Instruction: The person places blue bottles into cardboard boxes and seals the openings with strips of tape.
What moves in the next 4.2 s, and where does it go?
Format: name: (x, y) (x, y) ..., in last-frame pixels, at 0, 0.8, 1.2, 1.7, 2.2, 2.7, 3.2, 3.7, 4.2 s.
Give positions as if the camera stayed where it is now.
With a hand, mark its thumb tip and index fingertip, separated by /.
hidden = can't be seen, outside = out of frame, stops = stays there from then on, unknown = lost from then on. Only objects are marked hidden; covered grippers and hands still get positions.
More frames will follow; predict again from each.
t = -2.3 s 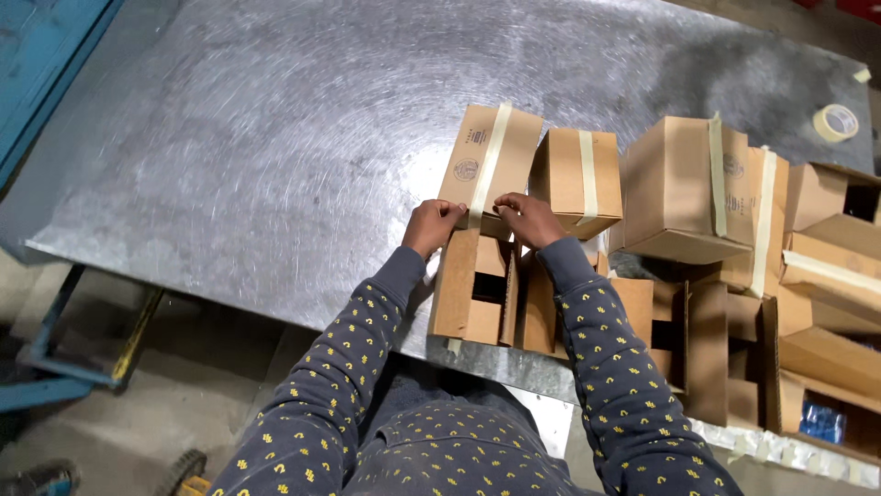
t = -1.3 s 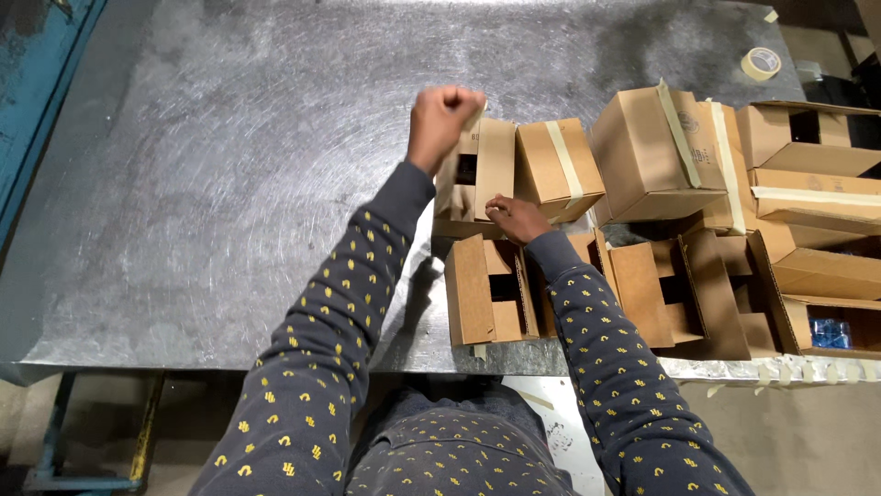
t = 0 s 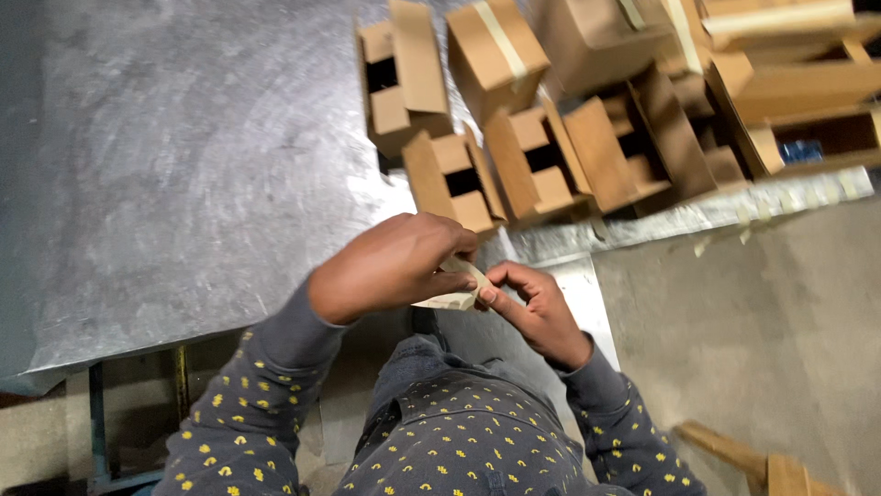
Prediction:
strip of masking tape: (461, 289) (679, 330) (714, 287) (732, 251) (713, 248) (700, 252) (744, 221) hidden hidden
long cardboard box with one blue bottle: (812, 145) (812, 145) (812, 145) (812, 145) (812, 145) (812, 145) (812, 145) (819, 149) (804, 178)
left hand: (473, 279)/(461, 268) (690, 304)/(687, 296) (717, 264)/(717, 261) (751, 222)/(744, 221) (725, 215)/(720, 202) (709, 224)/(728, 204) (742, 226)/(742, 207) (803, 177)/(794, 175) (870, 132)/(864, 131)
right hand: (480, 291)/(476, 294) (676, 353)/(665, 356) (704, 312)/(697, 317) (722, 273)/(714, 279) (702, 267)/(698, 273) (688, 284)/(687, 288) (751, 259)/(755, 251) (859, 171)/(841, 178) (818, 204)/(806, 213)

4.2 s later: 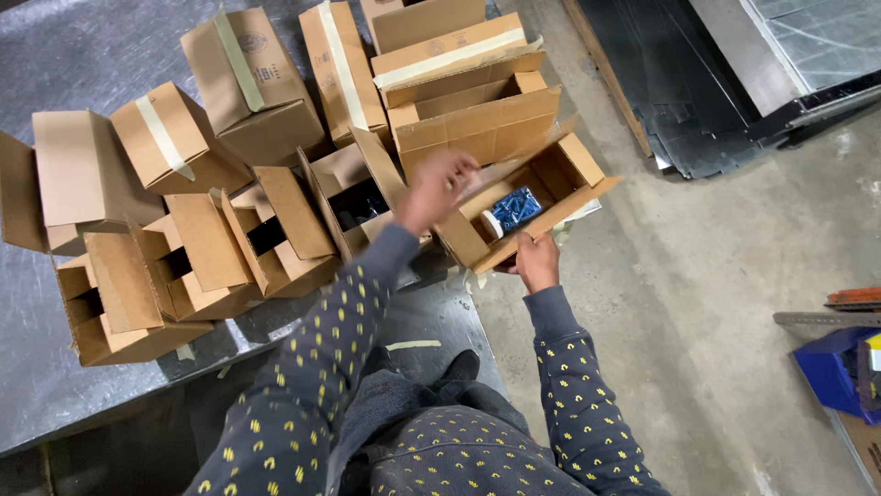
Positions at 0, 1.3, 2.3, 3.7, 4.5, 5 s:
long cardboard box with one blue bottle: (526, 204) (545, 185) outside (13, 320) stops
long cardboard box with two blue bottles: (471, 110) (395, 75) outside outside outside outside
strip of masking tape: hidden (156, 136) outside outside outside outside
left hand: (472, 180)/(474, 178) (308, 141)/(294, 145) outside outside outside outside
right hand: (520, 235)/(526, 241) (561, 243)/(560, 249) outside outside outside outside

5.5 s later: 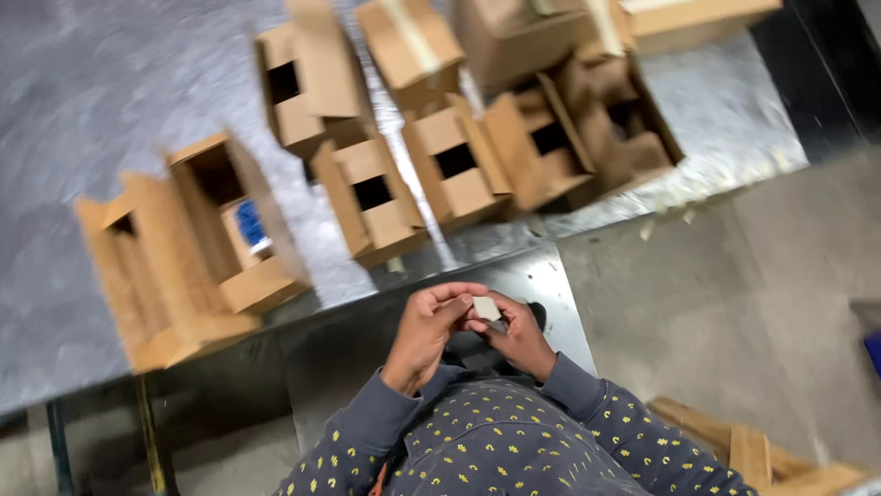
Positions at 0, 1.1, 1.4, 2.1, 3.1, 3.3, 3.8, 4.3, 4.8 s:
strip of masking tape: (486, 309) (650, 227) (642, 225) (709, 167) stops
long narrow printed cardboard box: (695, 19) (695, 19) (695, 19) (695, 19) outside outside (753, 64) (759, 81) (775, 77)
strip of masking tape: (668, 4) (668, 4) (668, 4) (668, 4) outside outside (752, 64) (751, 82) (806, 61)
left hand: (471, 298)/(482, 290) (624, 244)/(639, 220) (618, 239)/(634, 210) (718, 188)/(723, 178) (637, 54)/outside (636, 63)/outside (704, 112)/(703, 45) (691, 109)/(676, 101) (750, 81)/(744, 84)
right hand: (470, 322)/(468, 307) (626, 236)/(618, 247) (620, 238)/(612, 249) (671, 220)/(675, 215) (750, 27)/outside (741, 26)/outside (771, 95)/(757, 34) (789, 111)/(767, 52) (785, 118)/(767, 56)

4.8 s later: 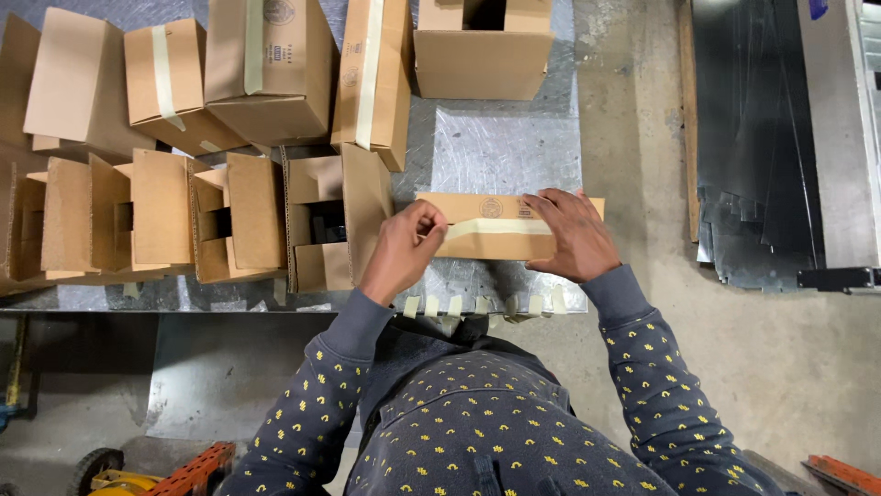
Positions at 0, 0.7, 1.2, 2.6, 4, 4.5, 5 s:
long narrow printed cardboard box: (502, 227) (475, 232) (496, 243) stops
strip of masking tape: (496, 226) (660, 263) (737, 272) (358, 359) (368, 316) (371, 319) (392, 289)
left hand: (439, 229)/(440, 229) (655, 217)/(652, 214) (754, 251)/(752, 245) (374, 354)/(376, 314) (374, 317)/(376, 318) (371, 317)/(370, 317) (340, 311)/(347, 300)
right hand: (529, 269)/(523, 198) (584, 248)/(590, 223) (613, 267)/(622, 240) (384, 349)/(380, 331) (374, 307)/(376, 304) (375, 300)/(385, 304) (400, 294)/(408, 290)

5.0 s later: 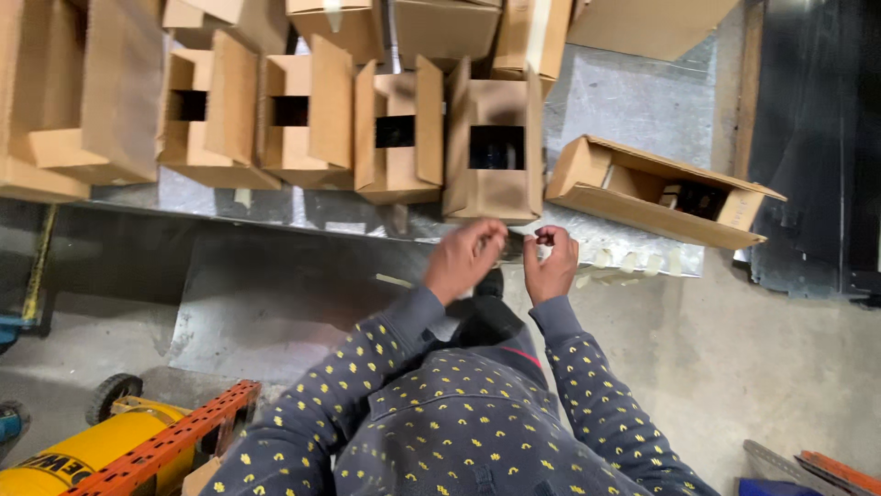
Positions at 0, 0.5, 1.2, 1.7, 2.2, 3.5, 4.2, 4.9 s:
long narrow printed cardboard box: (661, 193) (670, 192) (669, 183) (666, 173) (755, 63) outside outside outside
left hand: (499, 240)/(503, 231) (573, 111)/(574, 100) (615, 179)/(622, 146) (620, 174)/(615, 169) (661, 112)/(647, 119) outside outside outside
right hand: (527, 238)/(539, 234) (623, 198)/(647, 183) (687, 222)/(715, 201) (725, 203)/(740, 190) (861, 114)/outside outside outside outside

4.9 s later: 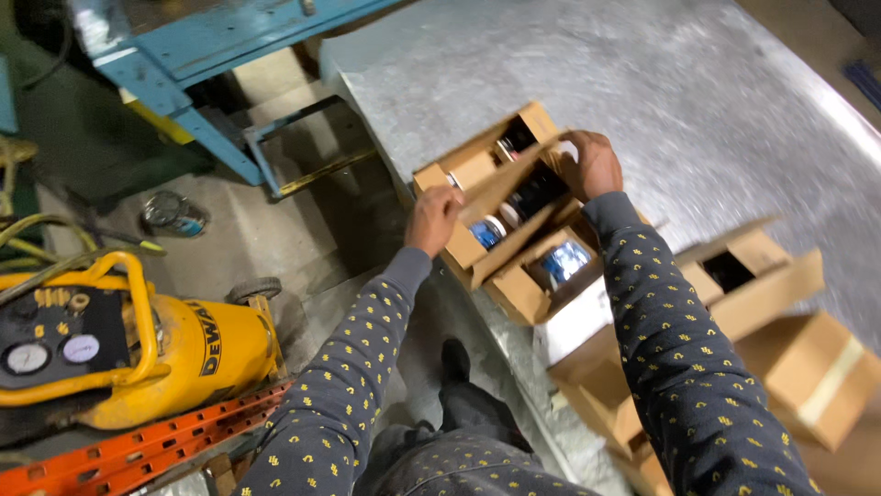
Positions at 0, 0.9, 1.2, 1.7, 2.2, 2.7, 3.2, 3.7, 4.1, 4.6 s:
long narrow printed cardboard box: (489, 158) (492, 140) (492, 140) (492, 140) hidden hidden hidden hidden hidden hidden
left hand: (461, 199)/(463, 199) (580, 465)/(586, 447) outside outside outside outside outside outside outside outside
right hand: (561, 154)/(558, 139) outside outside outside outside outside outside outside outside outside

